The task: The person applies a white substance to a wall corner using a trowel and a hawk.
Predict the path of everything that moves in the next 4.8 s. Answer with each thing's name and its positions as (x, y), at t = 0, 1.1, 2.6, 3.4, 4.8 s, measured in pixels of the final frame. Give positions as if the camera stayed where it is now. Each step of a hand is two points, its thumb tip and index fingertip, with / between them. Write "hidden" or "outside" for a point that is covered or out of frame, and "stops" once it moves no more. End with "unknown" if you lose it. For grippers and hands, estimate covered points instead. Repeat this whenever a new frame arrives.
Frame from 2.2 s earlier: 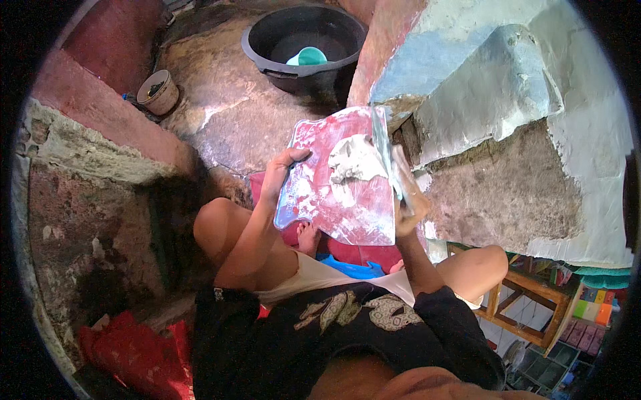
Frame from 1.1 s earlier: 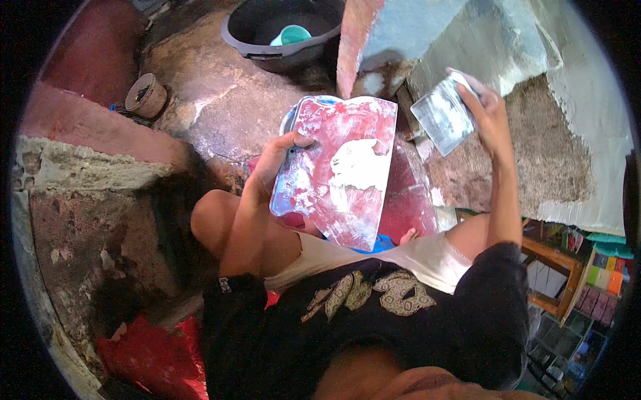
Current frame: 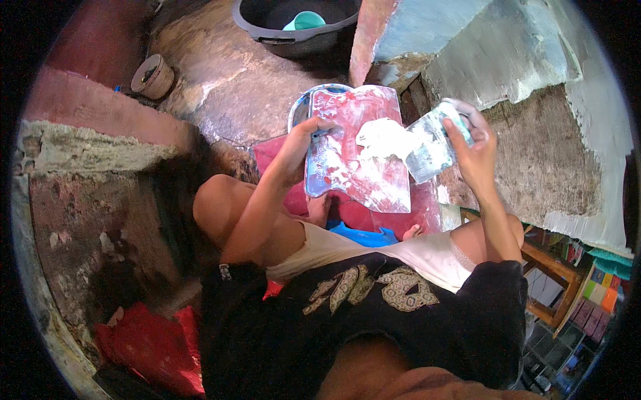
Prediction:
red and blue plastic board used as a hawk: (359, 148) (345, 131) (295, 103) (301, 105) (303, 104)
wide flat rectangular scraper: (435, 142) (453, 129) (426, 102) (426, 94) (420, 97)
left hand: (328, 124)/(341, 126) (312, 111)/(322, 112) (253, 104)/(262, 97) (261, 106)/(269, 102) (266, 107)/(276, 103)
right hand: (445, 122)/(446, 105) (474, 108)/(470, 88) (431, 105)/(427, 97) (426, 98)/(426, 92) (422, 101)/(420, 95)

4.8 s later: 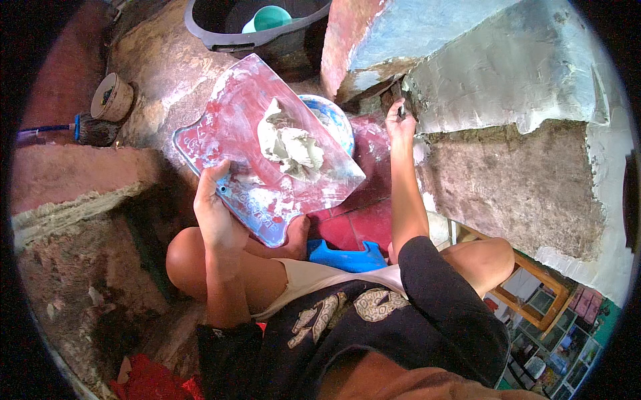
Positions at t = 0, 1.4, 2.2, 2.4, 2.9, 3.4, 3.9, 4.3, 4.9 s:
red and blue plastic board used as a hawk: (265, 152) (265, 154) (305, 219) (298, 189) (278, 192) (304, 198) (255, 179) (263, 144) (205, 144)
wide flat rectangular scraper: (405, 100) (413, 117) (360, 143) (357, 151) (392, 177) (412, 131) (357, 152) hidden hidden
left hand: (220, 163)/(232, 155) (223, 163)/(240, 160) (248, 197)/(277, 177) (241, 177)/(253, 161) (226, 183)/(244, 167) (245, 186)/(266, 168) (198, 189)/(208, 165) (206, 161)/(215, 154) (162, 170)/(168, 157)
right hand: (407, 105)/(405, 98) (417, 127)/(415, 118) (410, 175)/(386, 151) (407, 185)/(376, 163) (431, 198)/(413, 183) (424, 158)/(423, 132) (369, 172)/(358, 165) (270, 143)/(265, 123) (348, 138)/(344, 122)

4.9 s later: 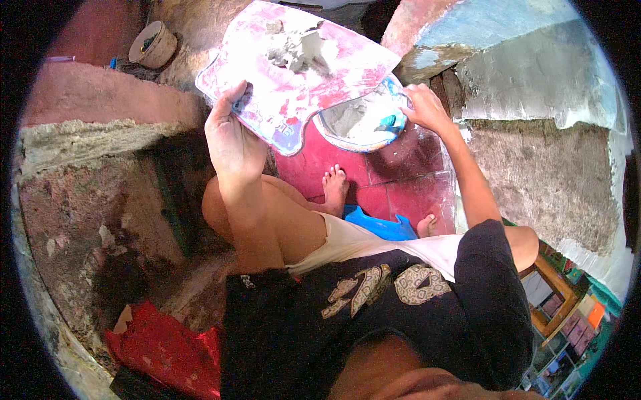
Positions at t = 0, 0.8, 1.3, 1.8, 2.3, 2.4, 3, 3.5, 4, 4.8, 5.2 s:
red and blue plastic board used as a hawk: (290, 70) (282, 68) (310, 63) (338, 71) (350, 94) (350, 95) (337, 93) (356, 89) (299, 79) (315, 74) (311, 77)
putty knife with teal handle: (379, 124) (391, 114) (468, 111) (430, 132) (437, 122) (434, 123) (425, 135) (481, 105) (451, 110) (452, 93) (454, 92)
left hand: (236, 87)/(246, 75) (238, 81)/(246, 67) (263, 77)/(284, 67) (297, 82)/(313, 79) (310, 84)/(325, 85) (310, 84)/(326, 84) (311, 86)/(326, 84) (298, 79)/(316, 79) (235, 86)/(244, 80) (260, 82)/(270, 72) (260, 84)/(269, 74)
right hand: (403, 108)/(401, 92) (413, 111)/(413, 105) (490, 140)/(491, 121) (450, 159)/(454, 138) (461, 151)/(464, 132) (467, 155)/(464, 135) (485, 158)/(464, 136) (505, 143)/(495, 123) (454, 129)/(451, 127) (452, 104)/(449, 106) (455, 102)/(453, 103)

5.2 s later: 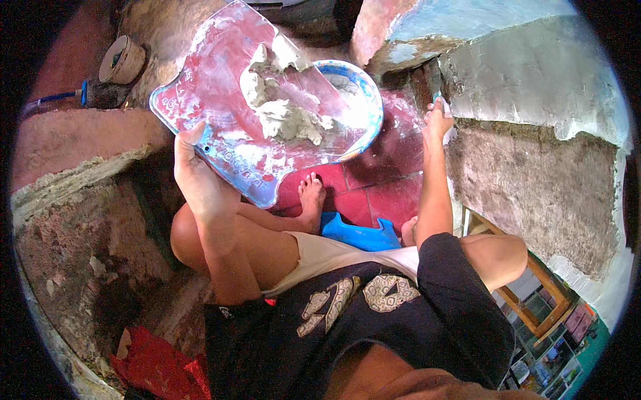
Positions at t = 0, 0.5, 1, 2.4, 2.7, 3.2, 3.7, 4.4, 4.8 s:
red and blue plastic board used as a hawk: (252, 103) (263, 104) (268, 101) (262, 102) (263, 104) (272, 99) (259, 105) (272, 100) (266, 104)
putty knife with teal handle: (438, 88) (445, 87) (436, 95) (449, 84) (452, 88) (434, 87) (438, 98) (444, 87) (447, 103)
left hand: (194, 125)/(206, 107) (207, 122)/(221, 108) (212, 120)/(227, 114) (206, 122)/(225, 115) (212, 123)/(227, 116) (215, 119)/(234, 112) (210, 122)/(228, 113) (216, 122)/(235, 112) (212, 127)/(231, 117)
right hand: (440, 99)/(437, 99) (449, 98)/(448, 98) (440, 108)/(440, 106) (454, 100)/(454, 99) (455, 106)/(454, 104) (434, 98)/(437, 100) (440, 116)/(441, 116) (446, 103)/(446, 102) (450, 121)/(450, 118)

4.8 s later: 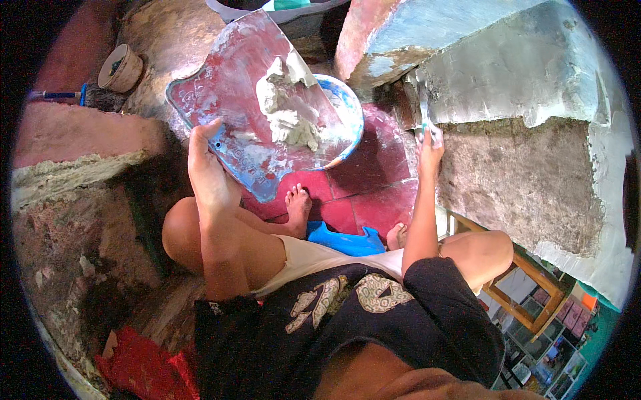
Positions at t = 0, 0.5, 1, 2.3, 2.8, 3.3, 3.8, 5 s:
red and blue plastic board used as a hawk: (256, 105) (262, 103) (278, 107) (300, 134) (293, 138) (287, 104) (307, 100) (335, 147)
putty knife with teal handle: (425, 111) (429, 116) (430, 127) (452, 167) (396, 171) (412, 174) (262, 117) hidden
left hand: (209, 123)/(226, 116) (212, 119)/(228, 113) (230, 113)/(246, 113) (239, 118)/(262, 108) (236, 119)/(256, 111) (244, 114)/(262, 111) (246, 117)/(270, 104) (276, 132)/(311, 121)
right hand: (427, 128)/(427, 125) (432, 132)/(430, 132) (432, 143)/(428, 144) (462, 197)/(467, 181) (417, 190)/(415, 176) (430, 208)/(435, 185) (297, 187)/(292, 145) (352, 176)/(349, 161)

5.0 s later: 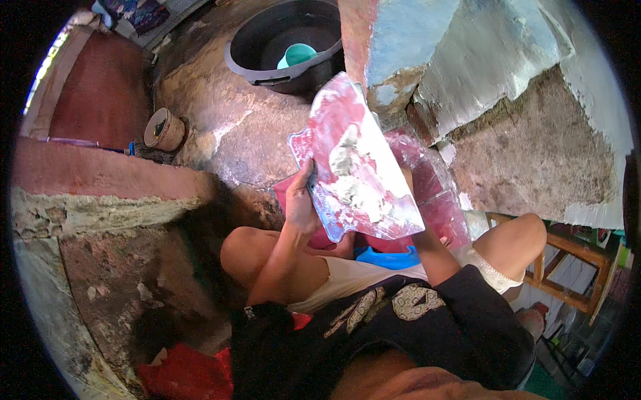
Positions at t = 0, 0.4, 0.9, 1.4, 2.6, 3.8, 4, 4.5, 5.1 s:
red and blue plastic board used as a hawk: (353, 165) (330, 163) (356, 173) (355, 179) (323, 154) (323, 150) (320, 148) (327, 152) (326, 151)
wide flat rectangular scraper: hidden (371, 120) (310, 122) (326, 114) (423, 114) (430, 113) (425, 120) (416, 103) (422, 108)
putty knife with teal handle: hidden (400, 108) (332, 103) hidden (272, 110) (272, 109) (267, 109) (274, 110) (274, 109)
left hand: (306, 161)/(331, 149) (292, 161)/(311, 146) (319, 170)/(337, 162) (319, 175)/(334, 171) (283, 165)/(296, 153) (286, 156)/(301, 149) (280, 161)/(296, 153) (286, 164)/(302, 151) (286, 161)/(304, 152)
right hand: (373, 187)/(368, 176) (382, 151)/(379, 154) (357, 165)/(356, 155) (362, 161)/(360, 155) (424, 124)/(428, 124) (429, 125)/(435, 128) (425, 134)/(431, 135) (411, 114)/(416, 119) (420, 119)/(426, 119)

